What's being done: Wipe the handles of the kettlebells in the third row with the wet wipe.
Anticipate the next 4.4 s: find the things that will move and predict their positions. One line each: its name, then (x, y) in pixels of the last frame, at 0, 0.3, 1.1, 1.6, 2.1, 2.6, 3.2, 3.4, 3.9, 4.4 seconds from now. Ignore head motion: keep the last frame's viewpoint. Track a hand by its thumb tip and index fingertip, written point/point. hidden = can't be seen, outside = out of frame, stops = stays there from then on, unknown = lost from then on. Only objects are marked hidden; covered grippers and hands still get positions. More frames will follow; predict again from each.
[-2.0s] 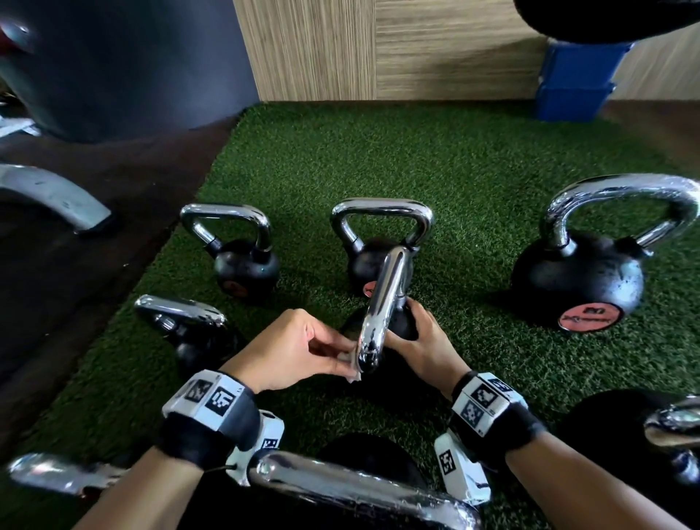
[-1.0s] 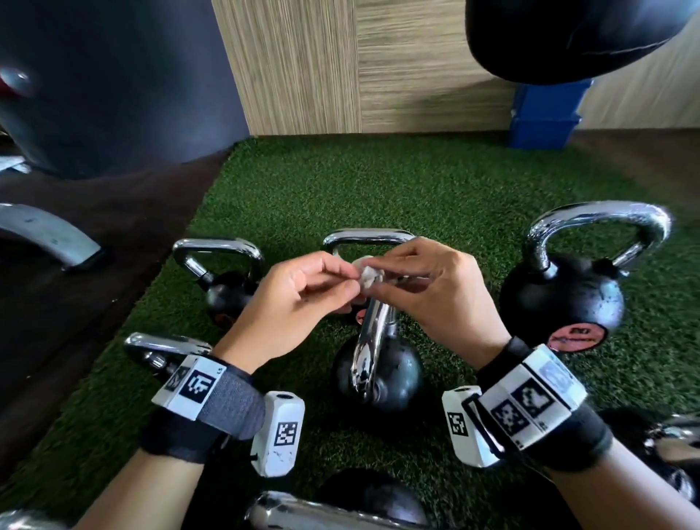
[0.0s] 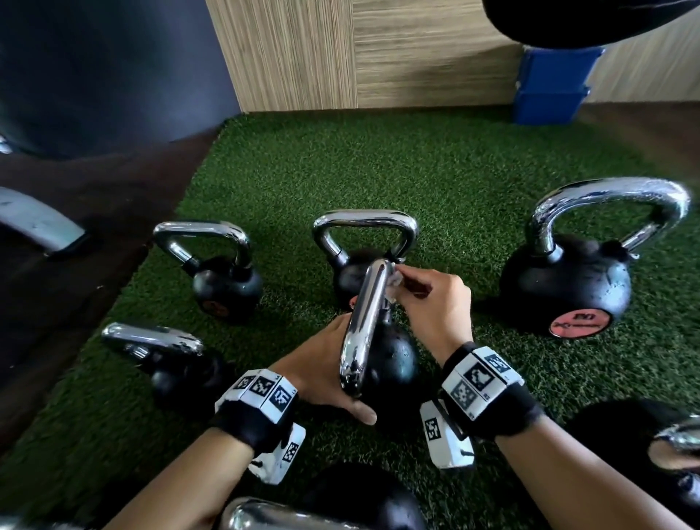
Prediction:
white wet wipe: (394, 284) (395, 279) (374, 313) (368, 375) (372, 367) (369, 371) (372, 344) (378, 322) (385, 304) (392, 288)
left hand: (374, 419)/(380, 325) (378, 419)/(386, 332) (374, 405)/(388, 329) (364, 408)/(373, 364) (374, 420)/(392, 359) (369, 422)/(391, 340) (375, 433)/(375, 338) (372, 431)/(392, 339) (367, 420)/(381, 321) (368, 415)/(373, 314)
right hand: (389, 284)/(394, 266) (404, 282)/(397, 258) (387, 313)/(371, 300) (365, 379)/(372, 363) (367, 367)/(359, 355) (362, 364)/(352, 366) (357, 361)/(348, 336) (362, 338)/(358, 320) (369, 315)/(382, 302) (387, 284)/(394, 294)

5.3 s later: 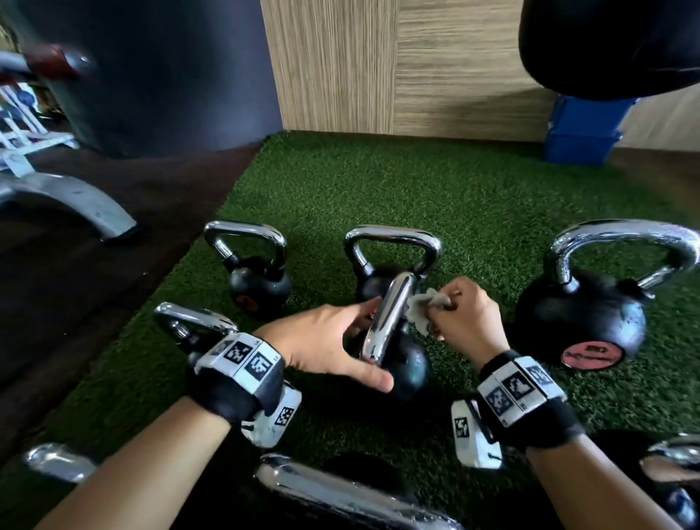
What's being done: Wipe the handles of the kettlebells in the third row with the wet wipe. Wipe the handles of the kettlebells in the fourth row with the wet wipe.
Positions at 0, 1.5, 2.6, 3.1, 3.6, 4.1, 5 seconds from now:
white wet wipe: (423, 309) (421, 343) outside outside (365, 520) outside outside
small black kettlebell with chrome handle: (392, 342) (363, 361) (378, 368) stops
medium black kettlebell with chrome handle: (361, 497) (361, 497) outside outside outside outside outside
left hand: (389, 391)/(395, 306) (337, 327)/(360, 289) outside/(324, 509) outside/(336, 459) outside/(324, 456) outside/(330, 464) outside/(333, 479)
right hand: (427, 303)/(437, 299) (417, 332)/(432, 334) outside (407, 520)/(400, 483) outside/(368, 526) outside outside

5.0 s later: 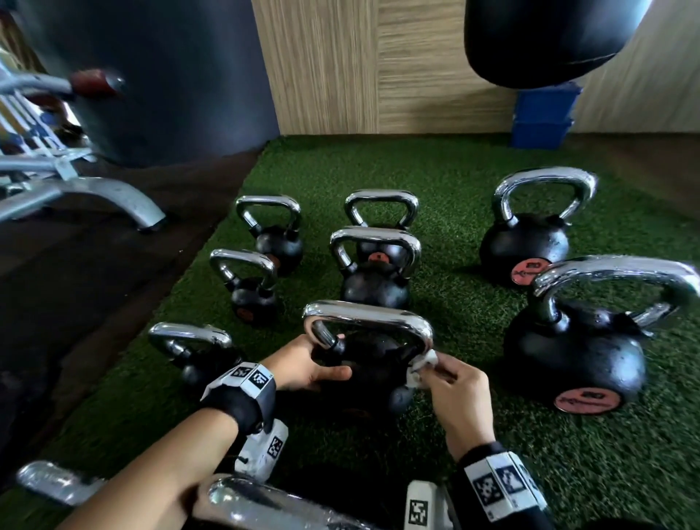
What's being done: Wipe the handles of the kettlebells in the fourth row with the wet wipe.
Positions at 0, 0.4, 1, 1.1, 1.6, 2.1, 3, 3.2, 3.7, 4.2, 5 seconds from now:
white wet wipe: (420, 368) (416, 351) (361, 297) (357, 293) (335, 306) (312, 308) (327, 335) (353, 321) (358, 317) (355, 304) (359, 308)
left hand: (354, 370)/(349, 338) (306, 292)/(316, 279) (355, 290)/(369, 270) (354, 291)/(364, 268) (334, 305)/(344, 284) (300, 314)/(315, 286) (332, 339)/(322, 351) (355, 325)/(336, 336) (362, 323)/(354, 327) (361, 312)/(355, 317) (360, 320)/(356, 309)
right hand: (421, 369)/(415, 359) (419, 359)/(408, 342) (374, 305)/(407, 279) (414, 323)/(432, 293) (389, 363)/(395, 349) (389, 363)/(397, 353) (388, 391)/(401, 380) (403, 420)/(393, 408) (375, 356)/(383, 329) stops

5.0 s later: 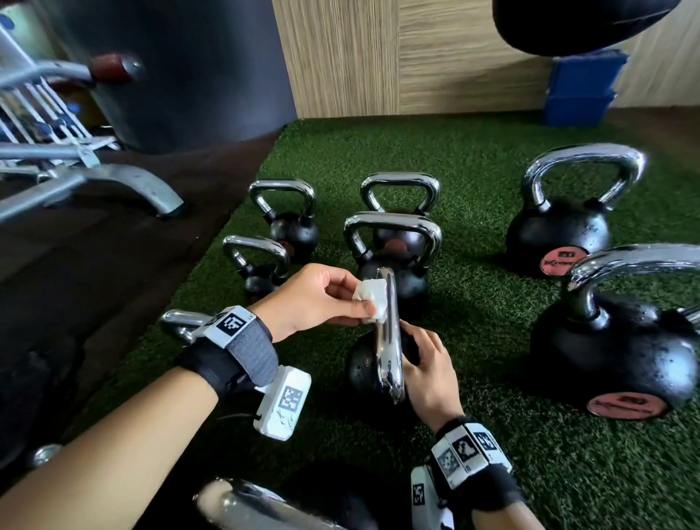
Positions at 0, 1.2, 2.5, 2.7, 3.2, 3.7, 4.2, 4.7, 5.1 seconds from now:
white wet wipe: (372, 299) (363, 379) (418, 308) (402, 305) (401, 278) (393, 291) (383, 343) (374, 410) (394, 386)
left hand: (373, 313)/(369, 300) (366, 388)/(368, 372) (414, 428)/(397, 322) (408, 414)/(394, 328) (385, 407)/(383, 374) (386, 408)/(376, 375) (390, 409)/(405, 369) (378, 391)/(357, 375) (385, 413)/(396, 400)
right hand: (389, 346)/(400, 321) (394, 347)/(405, 324) (415, 319)/(423, 294) (394, 315)/(398, 296) (404, 286)/(401, 271) (408, 308)/(392, 287) (388, 359)/(388, 337) (375, 415)/(389, 411) (398, 392)/(373, 372)

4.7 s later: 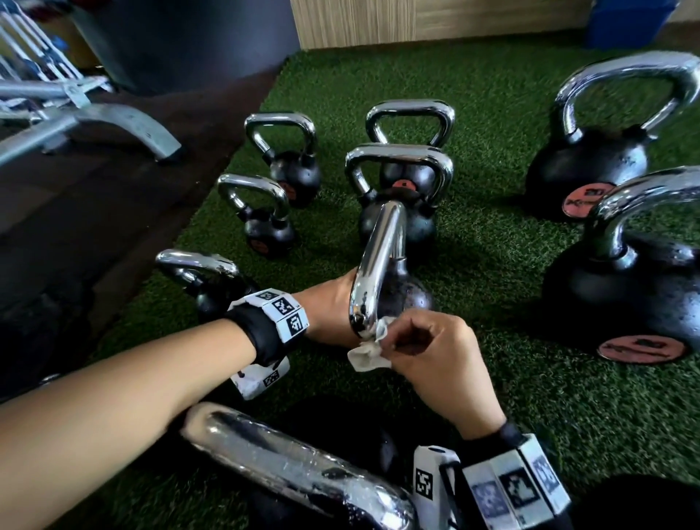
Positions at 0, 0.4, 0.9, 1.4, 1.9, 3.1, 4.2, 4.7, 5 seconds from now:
white wet wipe: (371, 349) (393, 326) (391, 312) (385, 280) (400, 246) (412, 222) (453, 280) (266, 452) (279, 503)
medium black kettlebell with chrome handle: (385, 284) (382, 286) (383, 289) (385, 288) (389, 288) (382, 296) (366, 305) stops
large black kettlebell with chrome handle: (312, 470) (312, 470) (312, 470) (312, 470) (312, 470) (312, 470) (312, 470) (312, 470) outside
left hand: (377, 331)/(356, 315) (383, 353)/(394, 339) (387, 353)/(409, 332) (384, 349)/(401, 304) (389, 349)/(388, 309) (397, 301)/(355, 275) (264, 245)/(312, 223) (233, 496)/(270, 417) (303, 492)/(315, 412)
right hand: (371, 354)/(386, 350) (397, 332)/(371, 312) (383, 320)/(391, 292) (375, 299)/(386, 270) (396, 253)/(401, 243) (407, 223)/(387, 197) (451, 281)/(437, 262) (250, 472)/(259, 393) (276, 512)/(250, 455)

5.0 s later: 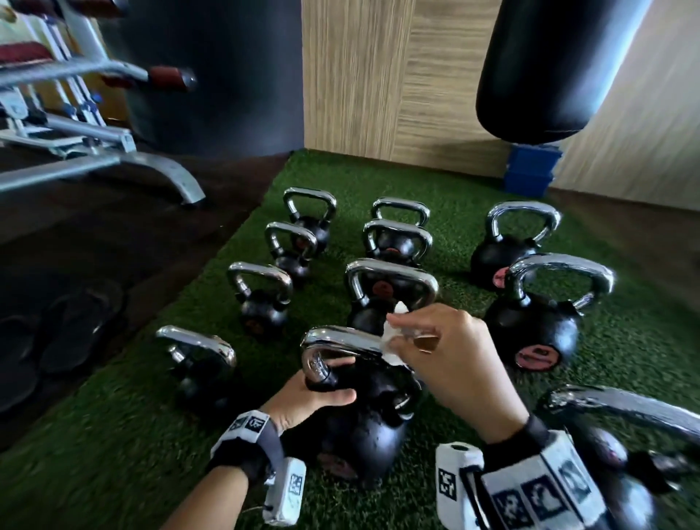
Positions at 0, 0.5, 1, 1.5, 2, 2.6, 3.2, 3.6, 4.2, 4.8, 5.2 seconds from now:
white wet wipe: (395, 334) (408, 353) (434, 388) (418, 419) (398, 363) (374, 336) (333, 325) (304, 327) (300, 370) (346, 333) (347, 338)
large black kettlebell with chrome handle: (358, 407) (357, 404) (358, 405) (359, 405) (369, 416) (369, 416) (361, 407) (361, 405) (358, 404) (356, 403) (352, 395)
left hand: (356, 401)/(355, 366) (353, 383)/(354, 364) (356, 383)/(350, 363) (354, 386)/(327, 402) (383, 332)/(392, 332) (371, 334)/(377, 309) (331, 326)/(337, 311) (296, 329)/(303, 320) (311, 374)/(309, 369) (345, 337)/(340, 353) (347, 341)/(348, 342)
right hand: (391, 341)/(385, 313) (397, 353)/(395, 343) (427, 392)/(430, 373) (410, 421)/(414, 409) (403, 386)/(418, 358) (407, 406)/(426, 357) (382, 406)/(396, 400) (383, 404)/(395, 400) (385, 413)/(396, 403) (389, 429)/(361, 418) (367, 373)/(368, 362)

